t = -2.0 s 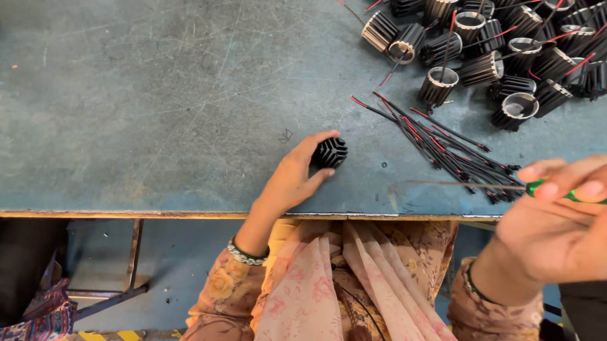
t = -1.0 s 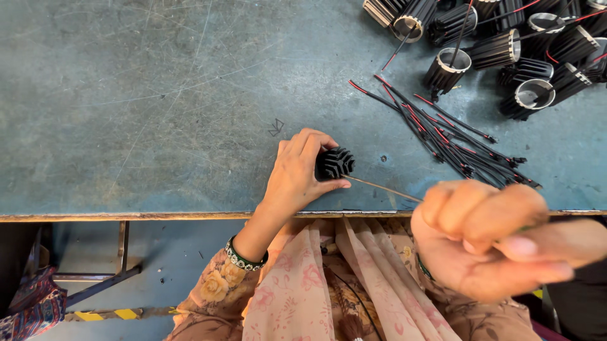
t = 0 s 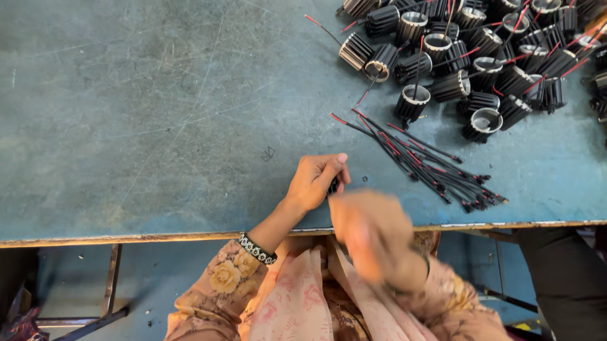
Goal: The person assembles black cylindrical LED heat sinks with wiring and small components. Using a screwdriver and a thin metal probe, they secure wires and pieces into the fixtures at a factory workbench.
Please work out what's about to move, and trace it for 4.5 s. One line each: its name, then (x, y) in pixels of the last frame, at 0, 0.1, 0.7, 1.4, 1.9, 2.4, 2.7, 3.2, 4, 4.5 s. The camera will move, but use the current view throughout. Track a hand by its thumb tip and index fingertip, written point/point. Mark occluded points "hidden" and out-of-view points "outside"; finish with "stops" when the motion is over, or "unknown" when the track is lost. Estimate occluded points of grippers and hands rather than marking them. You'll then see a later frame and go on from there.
black finned cylindrical heat sink: (333, 185) (334, 189) (328, 183) (329, 165) (329, 181) (324, 179) (320, 178) (329, 187) (328, 179) (333, 188)
green-handled screwdriver: (350, 217) (345, 218) hidden hidden (356, 196) (347, 201) (343, 203) (335, 208) (377, 184) (375, 193)
left hand: (342, 158)/(342, 180) (345, 159)/(344, 186) (323, 152)/(337, 164) (325, 140)/(334, 153) (330, 152)/(334, 161) (328, 159)/(331, 157) (318, 146)/(326, 161) (338, 159)/(337, 168) (338, 197)/(341, 164) (340, 204)/(343, 182)
right hand: (361, 224)/(361, 242) (380, 273)/(376, 276) (362, 105)/(363, 147) (316, 187)/(329, 200) (400, 231)/(405, 243) (335, 137)/(343, 173) (274, 242)/(297, 236) (360, 268)/(369, 265) (455, 192)/(430, 212) (430, 216)/(425, 229)

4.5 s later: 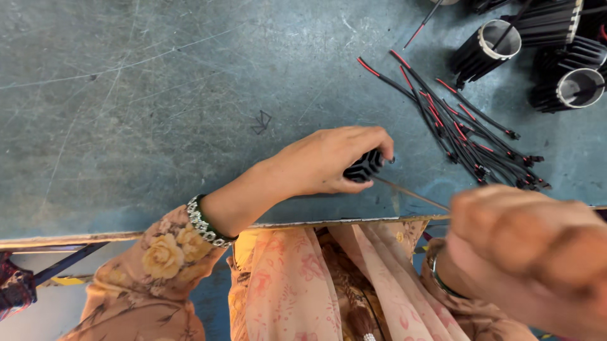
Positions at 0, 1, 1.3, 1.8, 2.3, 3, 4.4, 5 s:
black finned cylindrical heat sink: (363, 165) (360, 163) (355, 164) (354, 165) (354, 174) stops
green-handled screwdriver: (444, 207) (461, 264) (436, 253) (398, 230) (376, 222) (364, 220) (397, 238) (369, 225)
left hand: (369, 186)/(379, 158) (367, 192)/(379, 158) (364, 197)/(376, 156) (366, 189)/(373, 160) (368, 194)/(372, 168) (366, 204)/(373, 172) stops
right hand: (562, 294)/(522, 283) outside outside/(518, 340) (440, 273)/(429, 249) (403, 252)/(404, 236) (390, 245)/(385, 236) (433, 277)/(433, 251) (383, 251)/(386, 230)

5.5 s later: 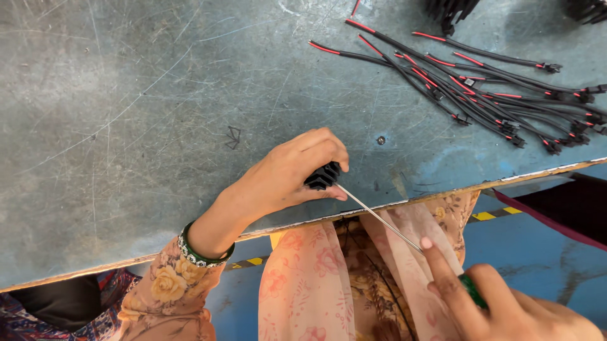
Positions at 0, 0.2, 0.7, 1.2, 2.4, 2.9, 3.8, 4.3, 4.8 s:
black finned cylindrical heat sink: (322, 175) (322, 177) (318, 172) (321, 168) (319, 188) (317, 197) (317, 204) stops
green-handled screwdriver: (400, 235) (401, 229) (380, 204) (354, 194) (406, 238) (395, 249) (386, 238) (374, 229) (371, 226)
left hand: (346, 202)/(338, 168) (345, 202)/(337, 169) (341, 196)/(334, 166) (342, 201)/(338, 162) (345, 198)/(312, 186) (340, 231)/(326, 185) (335, 214)/(329, 189) (327, 210)/(325, 190) (325, 209)/(323, 190)
right hand: (471, 288)/(436, 251) (460, 283)/(432, 242) (406, 225)/(396, 217) (378, 216)/(371, 217) (455, 300)/(455, 271) (433, 293)/(432, 272) (421, 273)/(418, 253) (404, 254)/(402, 240) (400, 250)/(396, 238)

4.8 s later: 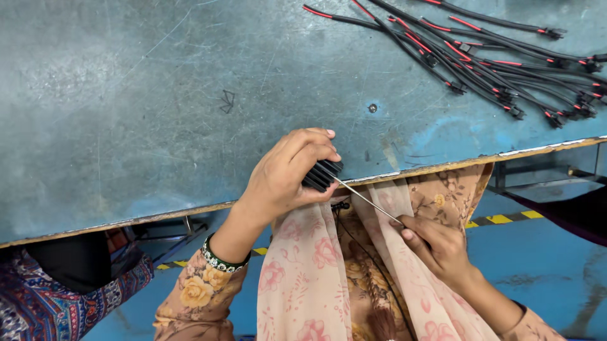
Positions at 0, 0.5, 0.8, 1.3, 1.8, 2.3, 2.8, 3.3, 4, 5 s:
black finned cylindrical heat sink: (322, 173) (322, 173) (323, 173) (325, 176) (320, 177) (300, 172) (303, 153) (301, 158) (300, 163) (305, 164)
green-handled screwdriver: (377, 207) (375, 207) (374, 204) (363, 194) (356, 180) (357, 201) (361, 194) (363, 203) (359, 202) (360, 195)
left hand: (334, 180)/(332, 157) (333, 180)/(333, 157) (334, 181)/(334, 157) (334, 185)/(335, 162) (338, 197)/(328, 159) (284, 151)/(299, 133) (274, 131)/(303, 113) (277, 138)/(298, 118) (275, 137)/(297, 126) (272, 141)/(292, 140)
right hand: (405, 232)/(402, 221) (406, 233)/(401, 222) (400, 227)/(395, 217) (385, 213)/(383, 206) (383, 200)/(384, 194) (380, 225)/(378, 219) (385, 225)/(377, 223) (390, 239)/(383, 234) (384, 235)/(375, 232) (380, 219)/(375, 221)

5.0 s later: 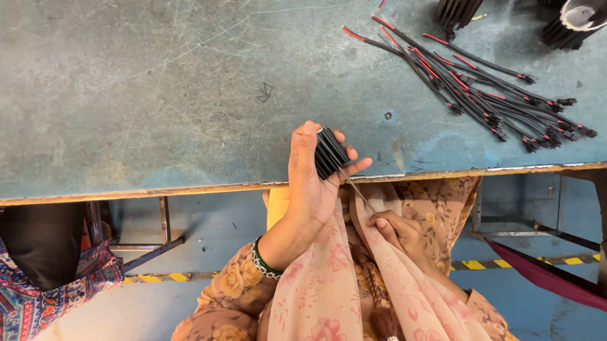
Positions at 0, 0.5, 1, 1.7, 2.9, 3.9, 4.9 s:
black finned cylindrical heat sink: (329, 152) (330, 156) (335, 157) (320, 150) (334, 155) (288, 138) (328, 123)
green-handled screwdriver: (361, 197) (364, 202) (363, 205) (366, 198) (365, 202) (362, 53) (330, 46)
left hand: (306, 129)/(319, 131) (310, 132)/(320, 134) (323, 131)/(328, 138) (299, 123)/(317, 131) (313, 133)/(321, 136) (308, 153)/(279, 110) (340, 145)/(321, 103)
right hand: (379, 219)/(373, 222) (382, 228)/(375, 233) (377, 228)/(372, 232) (383, 222)/(378, 226) (384, 231)/(378, 237) (375, 103)/(376, 72) (466, 59)/(474, 58)

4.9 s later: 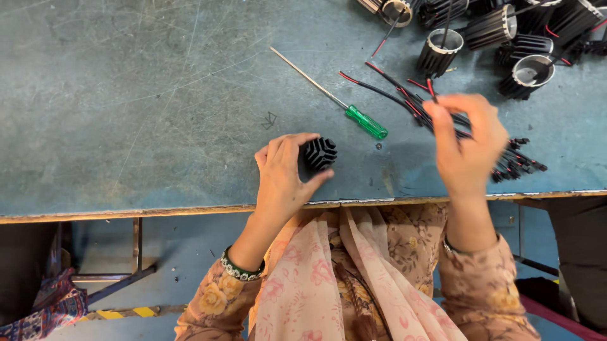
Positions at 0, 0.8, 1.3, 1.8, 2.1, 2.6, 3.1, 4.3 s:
black finned cylindrical heat sink: (318, 154) (351, 172) (358, 181) (359, 183) (359, 184) (360, 187) (362, 189) (370, 205)
black connector wire with red tip: (436, 102) (425, 199) (432, 201) (425, 192) (425, 194) (421, 192) (419, 192) (397, 206)
left hand: (327, 174)/(313, 137) (352, 192)/(348, 149) (360, 202)/(355, 166) (359, 204)/(358, 166) (359, 206)/(358, 166) (359, 209)/(359, 170) (362, 211)/(362, 172) (366, 223)/(373, 187)
right hand: (433, 107)/(439, 107) (431, 205)/(432, 199) (442, 199)/(444, 200) (432, 198)/(422, 191) (433, 200)/(421, 193) (433, 199)/(419, 191) (428, 199)/(419, 191) (415, 207)/(413, 207)

